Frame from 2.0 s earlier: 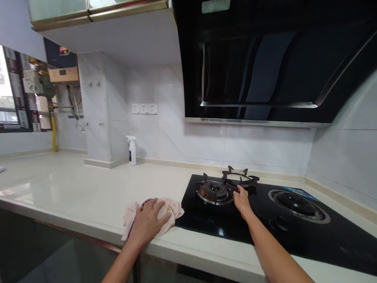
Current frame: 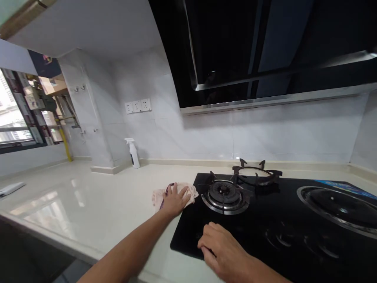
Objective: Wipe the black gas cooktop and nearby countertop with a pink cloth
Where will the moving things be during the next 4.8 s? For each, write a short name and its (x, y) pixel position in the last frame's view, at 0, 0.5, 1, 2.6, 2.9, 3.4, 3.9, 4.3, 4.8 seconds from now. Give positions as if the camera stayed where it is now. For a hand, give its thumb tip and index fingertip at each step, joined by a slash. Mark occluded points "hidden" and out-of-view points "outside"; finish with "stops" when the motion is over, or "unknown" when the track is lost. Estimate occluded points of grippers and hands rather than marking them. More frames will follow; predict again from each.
pink cloth: (174, 196) (187, 173) (155, 181) (157, 219) (156, 221) (156, 222) (157, 221) (154, 219) (190, 203)
black burner grate: (224, 193) (224, 193) (224, 193) (224, 187) (221, 176) (209, 170) (204, 171) stops
left hand: (188, 197)/(187, 188) (201, 170)/(196, 166) (167, 179)/(163, 175) (173, 225)/(174, 208) (173, 227)/(174, 209) (173, 229)/(174, 211) (173, 230)/(174, 211) (164, 219)/(171, 212) (199, 196)/(199, 189)

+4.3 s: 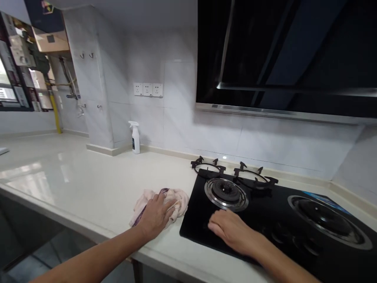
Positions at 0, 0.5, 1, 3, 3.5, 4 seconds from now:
pink cloth: (160, 206) (196, 195) (200, 189) (225, 174) (215, 179) (216, 191)
left hand: (170, 207)/(176, 201) (207, 191)/(205, 184) (214, 195)/(211, 186) (234, 174)/(226, 170) (218, 179)/(215, 176) (221, 187)/(214, 183)

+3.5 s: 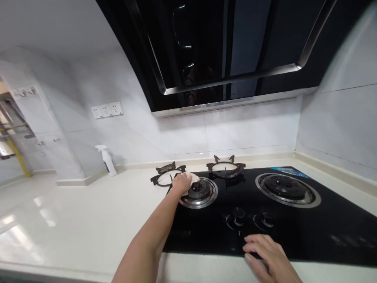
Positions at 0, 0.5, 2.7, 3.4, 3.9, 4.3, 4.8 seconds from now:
pink cloth: (188, 182) (186, 194) (204, 184) (198, 188) (183, 191) (188, 184) (193, 176)
left hand: (191, 181)/(190, 178) (190, 189)/(184, 187) (219, 184)/(217, 186) (204, 203)/(201, 210) (188, 193)/(185, 186) unknown
right hand: (245, 256)/(243, 253) (244, 257)/(242, 255) (240, 261)/(239, 257) (245, 261)/(242, 259) (246, 260)/(243, 260) (244, 262)/(241, 259) (241, 264)/(242, 259)

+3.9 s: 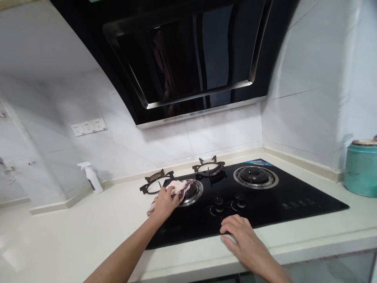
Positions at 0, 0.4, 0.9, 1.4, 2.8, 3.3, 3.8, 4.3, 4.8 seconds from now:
pink cloth: (172, 194) (182, 183) (190, 173) (208, 176) hidden hidden (136, 246) (166, 236) (188, 218)

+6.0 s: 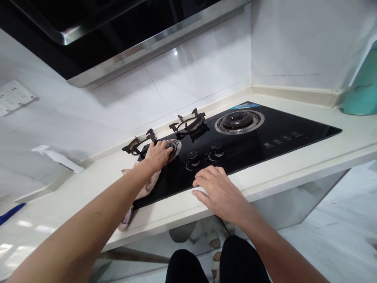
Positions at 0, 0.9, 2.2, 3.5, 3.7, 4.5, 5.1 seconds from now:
pink cloth: (140, 189) (140, 189) (161, 166) (32, 234) outside (134, 190) (134, 210)
left hand: (169, 155)/(171, 151) (170, 152)/(172, 147) (187, 165)/(180, 157) (123, 189)/(125, 180) (109, 205)/(120, 191) (81, 223)/(86, 217) (84, 226)/(88, 218)
right hand: (194, 191)/(195, 189) (194, 192)/(196, 190) (196, 192)/(195, 191) (192, 196)/(196, 190) (136, 204)/(142, 192) (166, 174)/(172, 168) (153, 207)/(161, 202)

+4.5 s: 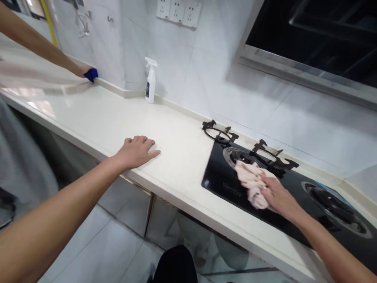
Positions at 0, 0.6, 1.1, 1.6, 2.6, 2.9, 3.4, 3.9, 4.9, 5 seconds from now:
pink cloth: (254, 183) (231, 193) (209, 147) (213, 148) (337, 252) (324, 249) (240, 222) outside outside outside
left hand: (158, 151)/(154, 145) (158, 155)/(155, 148) (158, 157)/(157, 149) (157, 154)/(153, 147) (153, 148)/(152, 147) (155, 151)/(153, 147) (219, 182)/(218, 167) (294, 278)/(284, 217) (339, 252)/(337, 236) (337, 254)/(340, 240)
right hand: (258, 186)/(255, 181) (241, 205)/(247, 208) (215, 147)/(218, 152) (214, 143)/(218, 146) (292, 236)/(292, 233) (254, 221)/(252, 211) (186, 206)/(188, 174) (282, 271)/(270, 241) (322, 234)/(325, 220) (317, 234)/(316, 222)

